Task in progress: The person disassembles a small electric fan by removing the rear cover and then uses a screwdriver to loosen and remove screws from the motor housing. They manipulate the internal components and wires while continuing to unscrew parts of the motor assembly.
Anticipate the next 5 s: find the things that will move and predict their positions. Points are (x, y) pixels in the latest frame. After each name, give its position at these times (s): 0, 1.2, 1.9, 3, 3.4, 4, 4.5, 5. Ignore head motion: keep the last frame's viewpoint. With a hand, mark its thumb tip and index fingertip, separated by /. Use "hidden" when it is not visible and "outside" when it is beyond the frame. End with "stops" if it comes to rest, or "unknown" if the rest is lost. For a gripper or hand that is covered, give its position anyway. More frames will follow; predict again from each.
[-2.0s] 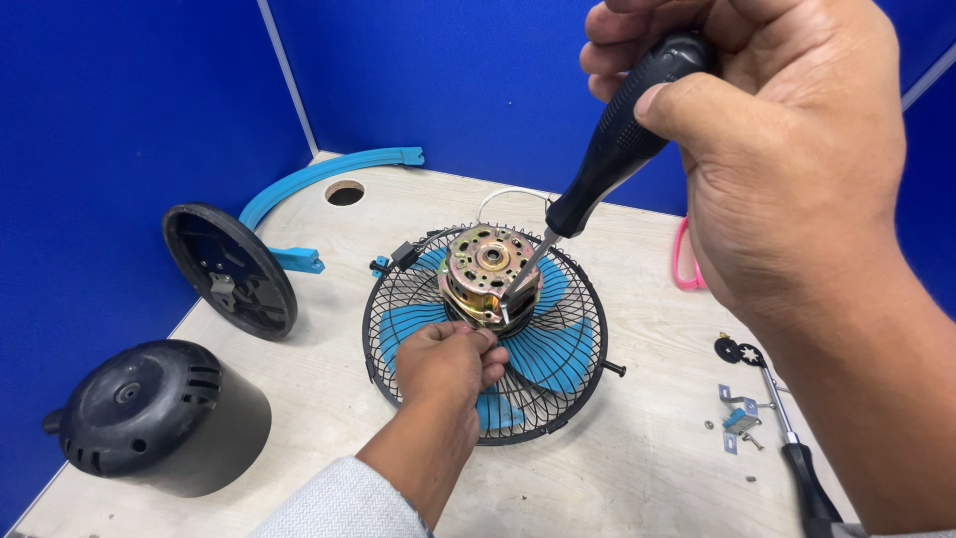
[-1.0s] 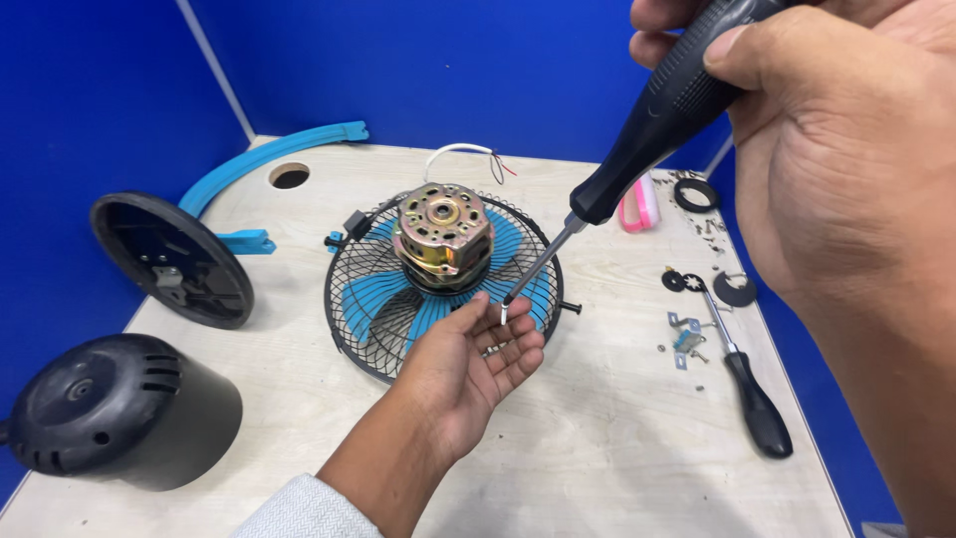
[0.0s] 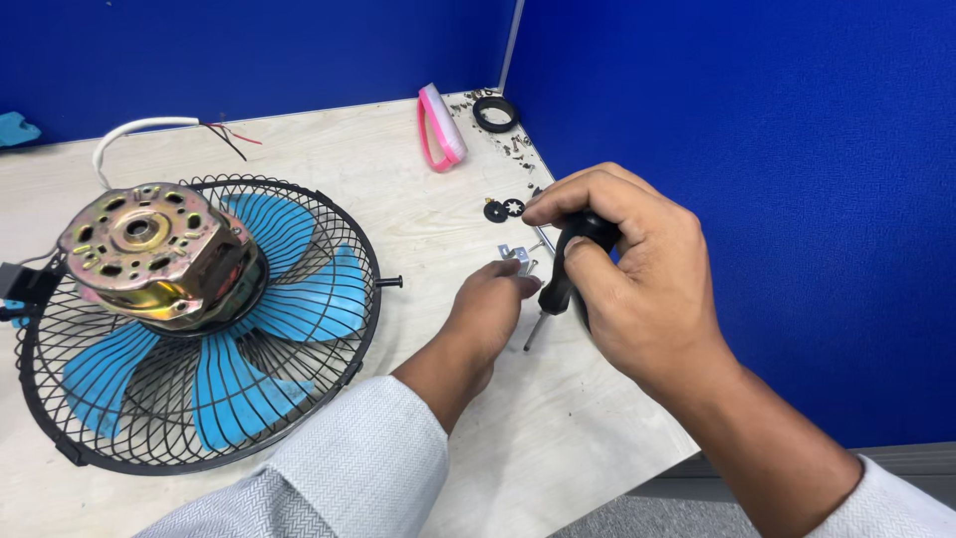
black-handled screwdriver: (565, 272) (539, 202) outside outside outside outside outside outside
fan assembly with metal motor, blue blades and black wire cage: (194, 306) (194, 306) (207, 307) (221, 318) (227, 314) stops
silver screw: hidden hidden hidden (194, 304) (194, 304) (193, 308) (171, 314) (179, 309)
left hand: (534, 280)/(519, 264) (428, 346)/(444, 349) (50, 324)/(95, 309) (139, 337)/(182, 325) (157, 323)/(183, 319) (171, 321)/(169, 322) stops
right hand: (587, 247)/(534, 219) (540, 177)/(543, 136) outside outside outside outside unknown

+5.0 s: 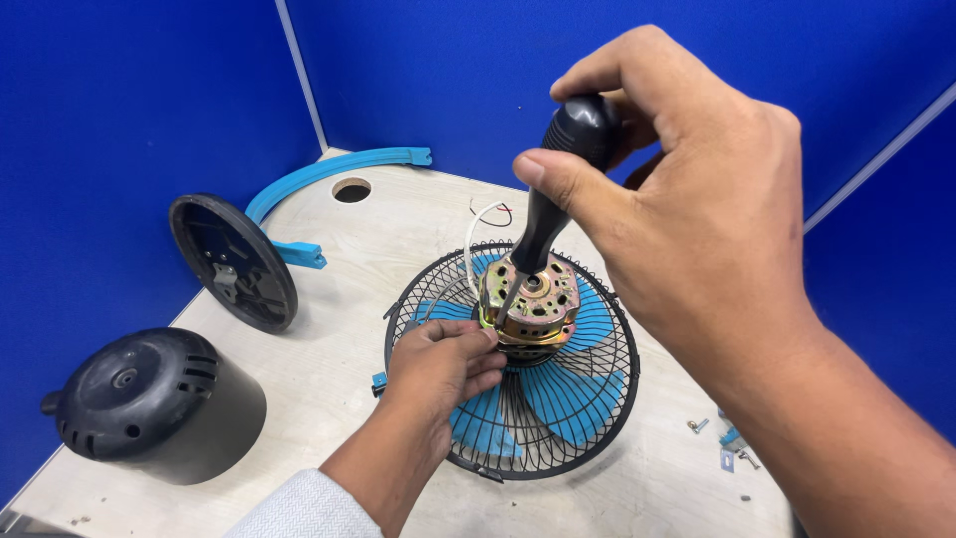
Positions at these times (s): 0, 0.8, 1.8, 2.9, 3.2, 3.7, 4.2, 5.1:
black-handled screwdriver: (548, 212) (580, 205) (597, 197) (606, 212) (616, 211) (585, 210) (587, 219) (595, 219)
fan assembly with metal motor, blue blades and black wire cage: (515, 350) (513, 346) (506, 337) (508, 339) (503, 336) stops
silver screw: (496, 330) (513, 324) (526, 321) (530, 321) (526, 317) (518, 319) (507, 323) (505, 320)
left hand: (488, 333)/(482, 331) (496, 330)/(488, 320) (520, 261)/(486, 299) (519, 266)/(510, 320) (511, 269)/(490, 308) (497, 282)/(497, 325) (488, 285)/(490, 323) (486, 284)/(481, 323)
right hand: (523, 154)/(564, 96) (554, 156)/(619, 99) (571, 160)/(627, 89) (588, 170)/(594, 123) (628, 151)/(642, 94) (619, 148)/(622, 91) (599, 163)/(653, 85) (632, 133)/(664, 48)

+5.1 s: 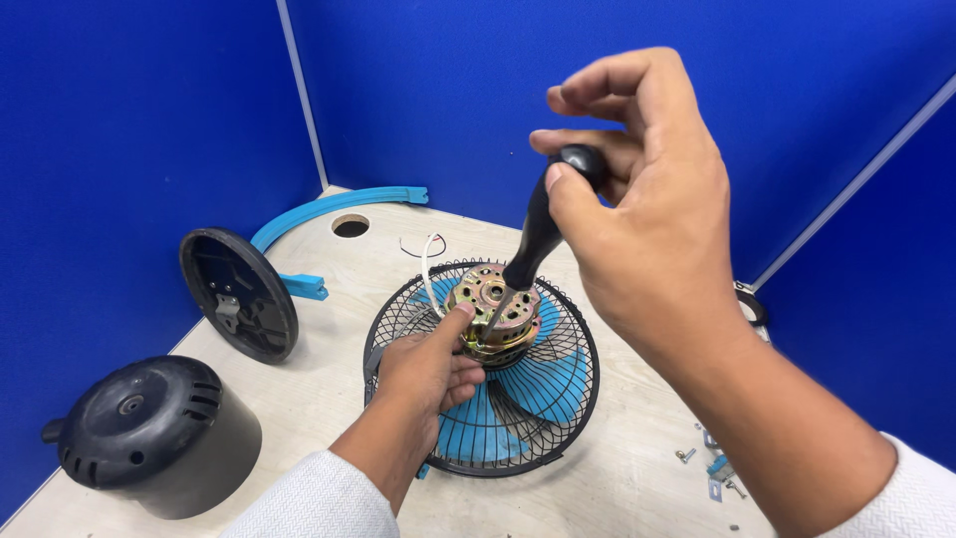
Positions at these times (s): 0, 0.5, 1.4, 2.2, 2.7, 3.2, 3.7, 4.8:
black-handled screwdriver: (538, 236) (527, 230) (538, 243) (527, 235) (520, 230) (514, 235) (516, 232) (511, 226)
silver screw: (484, 339) (484, 340) (485, 342) (476, 340) (467, 347) (462, 351) (465, 346) (460, 334)
left hand: (467, 307)/(464, 344) (466, 308)/(463, 346) (466, 313)/(467, 351) (468, 311)/(469, 355) (441, 351)/(461, 363) (436, 351)/(459, 362) (439, 350)/(465, 362) (434, 338)/(468, 356)
right hand: (562, 166)/(579, 102) (545, 168)/(540, 144) (585, 212)/(548, 118) (535, 185)/(544, 137) (543, 193)/(537, 128) (536, 193)/(530, 123) (541, 194)/(528, 122) (505, 178)/(530, 118)

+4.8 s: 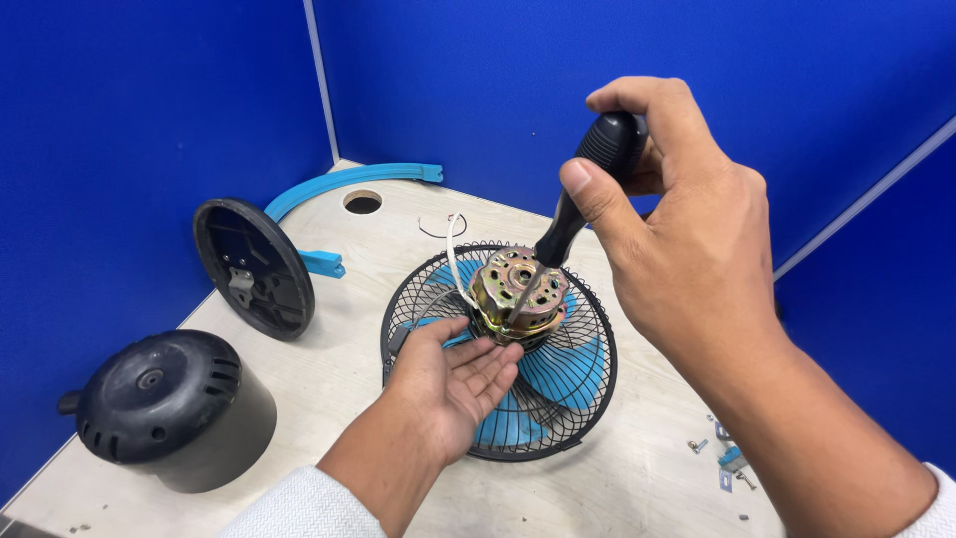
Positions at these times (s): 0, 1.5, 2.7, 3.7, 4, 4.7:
black-handled screwdriver: (571, 214) (498, 183) (514, 198) (530, 205) (529, 200) (592, 173)
fan assembly with metal motor, blue blades and black wire cage: (502, 342) (483, 353) (502, 353) (505, 361) stops
silver screw: (509, 323) (398, 284) (445, 301) (465, 299) (474, 305) hidden
left hand: (459, 322)/(491, 342) (453, 298)/(476, 307) (448, 314)/(467, 322) (480, 319)/(475, 310) (477, 315)/(471, 311) (477, 284)/(469, 286)
right hand: (571, 163)/(603, 100) (524, 147)/(523, 83) (548, 147)/(536, 105) (556, 175)/(552, 110) (559, 169)/(558, 97) (667, 130)/(699, 44)

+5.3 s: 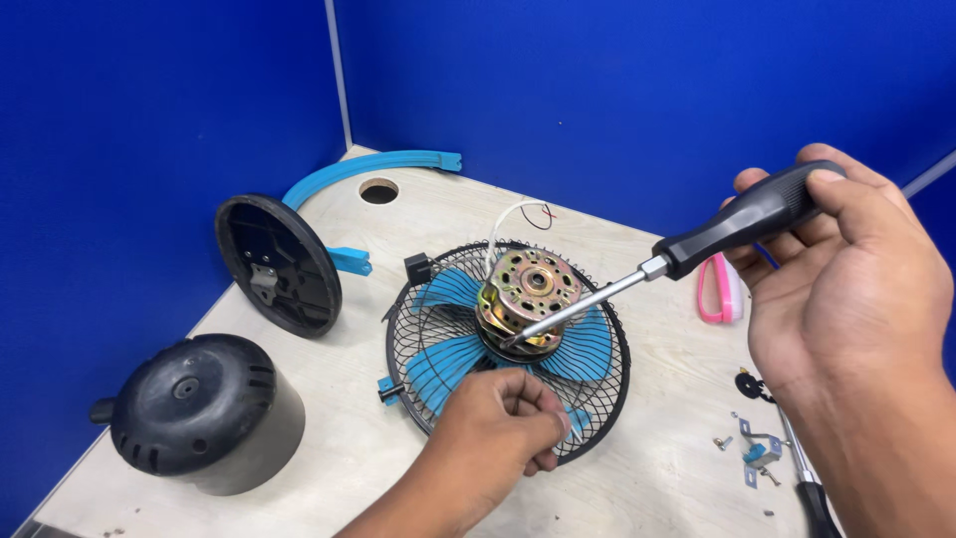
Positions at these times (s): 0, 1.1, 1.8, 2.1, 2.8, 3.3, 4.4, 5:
black-handled screwdriver: (687, 251) (775, 314) (749, 308) (714, 284) (711, 253) (684, 230) (561, 193) (520, 185)
fan assembly with metal motor, blue blades and black wire cage: (511, 344) (511, 344) (511, 344) (511, 344) (516, 355) (517, 354) (519, 362) (526, 362)
left hand: (567, 420)/(563, 418) (717, 487)/(724, 477) (691, 533)/(679, 514) (505, 406)/(510, 421) (493, 339)/(501, 337) (484, 292)/(486, 276) (494, 309)/(501, 320) (495, 316)/(501, 323)
right hand: (829, 176)/(812, 148) (926, 244)/(896, 219) (891, 247)/(864, 221) (854, 225)/(827, 205) (850, 198)/(847, 178) (800, 171)/(828, 135) (572, 169)/(604, 83) (527, 150)/(523, 92)

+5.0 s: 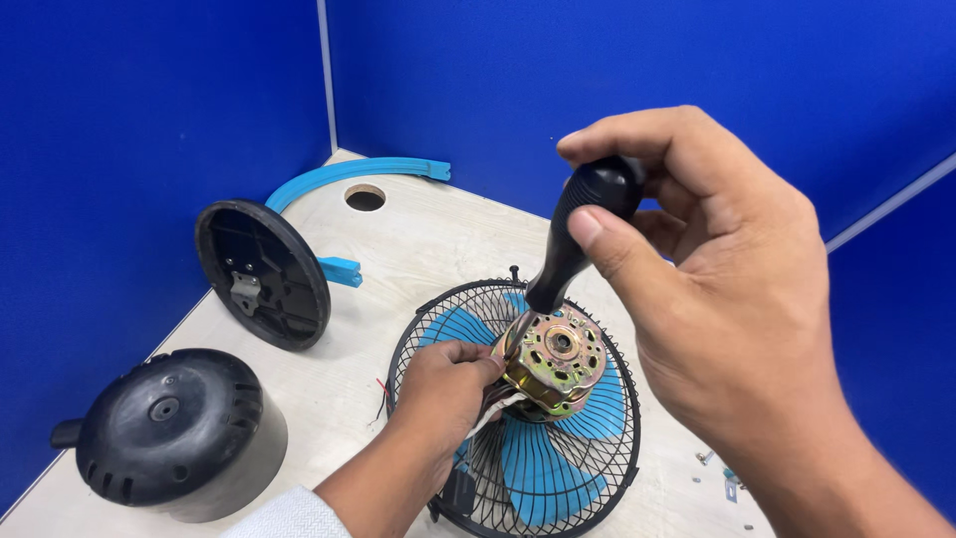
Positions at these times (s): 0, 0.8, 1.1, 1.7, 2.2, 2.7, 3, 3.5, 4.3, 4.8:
black-handled screwdriver: (565, 257) (576, 258) (585, 256) (584, 265) (583, 266) (595, 276) (607, 276) (597, 270) (640, 269) (651, 274)
fan assembly with metal motor, blue blades and black wire cage: (523, 400) (523, 401) (522, 402) (516, 393) (509, 389) (501, 374) stops
left hand: (497, 359)/(501, 363) (495, 358)/(504, 367) (492, 358)/(501, 368) (495, 360)/(500, 367) (497, 359)/(495, 365) (503, 359)/(484, 356) (513, 359)/(481, 298) (516, 356)/(486, 293) (513, 353)/(494, 290) (514, 351)/(468, 329)
right hand: (575, 218)/(574, 155) (588, 204)/(610, 122) (580, 219)/(639, 178) (573, 210)/(587, 140) (580, 204)/(631, 177) (604, 235)/(603, 185) (599, 207)/(653, 187) (588, 233)/(642, 195) (697, 226)/(673, 154) (711, 236)/(687, 141)

